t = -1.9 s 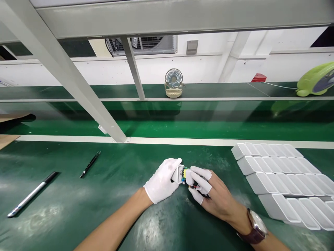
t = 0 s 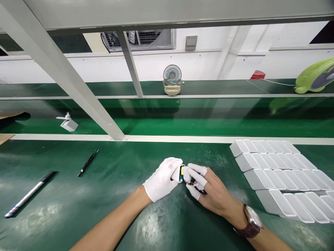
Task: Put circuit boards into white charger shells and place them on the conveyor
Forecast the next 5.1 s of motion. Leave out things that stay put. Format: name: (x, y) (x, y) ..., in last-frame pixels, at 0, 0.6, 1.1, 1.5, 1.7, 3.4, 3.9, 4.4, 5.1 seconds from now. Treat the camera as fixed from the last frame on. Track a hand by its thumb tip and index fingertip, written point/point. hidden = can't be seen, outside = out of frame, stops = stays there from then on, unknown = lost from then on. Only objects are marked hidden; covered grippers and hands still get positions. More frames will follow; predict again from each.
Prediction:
circuit board with white plug cap: (183, 174) (183, 173) (184, 178) (176, 165) (173, 163) (170, 173) (172, 173) (171, 170) (170, 167)
left hand: (177, 176)/(184, 162) (177, 176)/(184, 162) (183, 180)/(187, 169) (177, 172)/(181, 168) (177, 170)/(179, 164) (156, 170)/(161, 182) unknown
right hand: (193, 184)/(189, 171) (193, 184)/(188, 170) (189, 190)/(186, 170) (195, 182)/(190, 167) (192, 182)/(185, 170) (186, 171)/(179, 161) (188, 172)/(181, 161) (189, 174)/(181, 165) (183, 176)/(176, 169)

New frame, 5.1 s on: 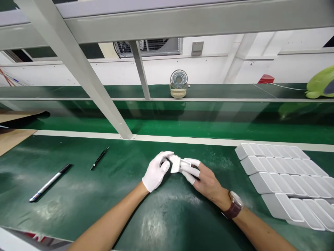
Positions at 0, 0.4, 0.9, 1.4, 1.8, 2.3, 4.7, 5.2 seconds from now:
white charger shell: (182, 166) (180, 168) (184, 164) (188, 172) (187, 172) (180, 171) (126, 117) (126, 117)
circuit board with white plug cap: (176, 164) (176, 165) (187, 152) (187, 161) (187, 161) (176, 169) (163, 110) hidden
white charger shell: (282, 207) (282, 207) (282, 207) (282, 207) (282, 207) (282, 207) (219, 151) (171, 150)
left hand: (169, 162)/(173, 154) (176, 165)/(178, 159) (182, 173)/(178, 153) (185, 174)/(185, 161) (187, 181)/(186, 161) (180, 177)/(178, 171) (225, 164)/(233, 163) (172, 153)/(170, 146)
right hand: (188, 174)/(182, 166) (186, 174)/(180, 165) (189, 164)/(188, 156) (192, 161)/(190, 173) (192, 162)/(186, 166) (190, 174)/(187, 167) unknown

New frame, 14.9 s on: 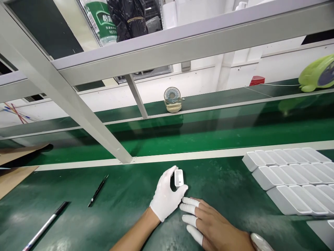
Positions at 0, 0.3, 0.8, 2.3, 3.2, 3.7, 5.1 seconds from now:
left hand: (181, 185)/(176, 168) (181, 184)/(178, 170) (179, 188)/(178, 168) (176, 182)/(171, 164) (201, 214)/(200, 213) (204, 216)/(201, 213) (194, 205)/(186, 218)
right hand: (190, 227)/(183, 221) (190, 227)/(181, 217) (190, 227)/(183, 220) (190, 228)/(183, 221) (191, 222)/(185, 222) (193, 219)/(183, 210) (186, 222)/(186, 223)

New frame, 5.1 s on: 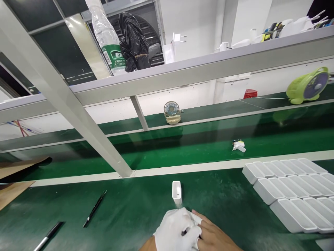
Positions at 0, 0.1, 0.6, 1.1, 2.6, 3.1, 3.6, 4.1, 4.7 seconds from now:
white charger shell: (177, 192) (177, 192) (177, 192) (177, 192) (173, 194) (176, 195) (178, 196) (185, 201) (183, 207)
circuit board with white plug cap: (239, 146) (239, 146) (239, 146) (239, 146) (186, 164) (192, 207) (192, 204) (195, 207) (188, 215)
left hand: (197, 223)/(189, 238) (196, 223)/(191, 236) (196, 219)/(199, 219) (175, 187)/(166, 174) (180, 201)/(173, 180) (183, 202)/(176, 180) (186, 210)/(179, 186) (189, 219)/(179, 181) (186, 212)/(184, 187)
right hand: (190, 244)/(190, 246) (190, 243)/(194, 249) (189, 240)/(189, 238) (191, 234)/(183, 222) (196, 162)/(197, 160) (216, 214)/(211, 192) (208, 209)/(202, 189) (210, 208)/(204, 190) (210, 219)/(203, 201)

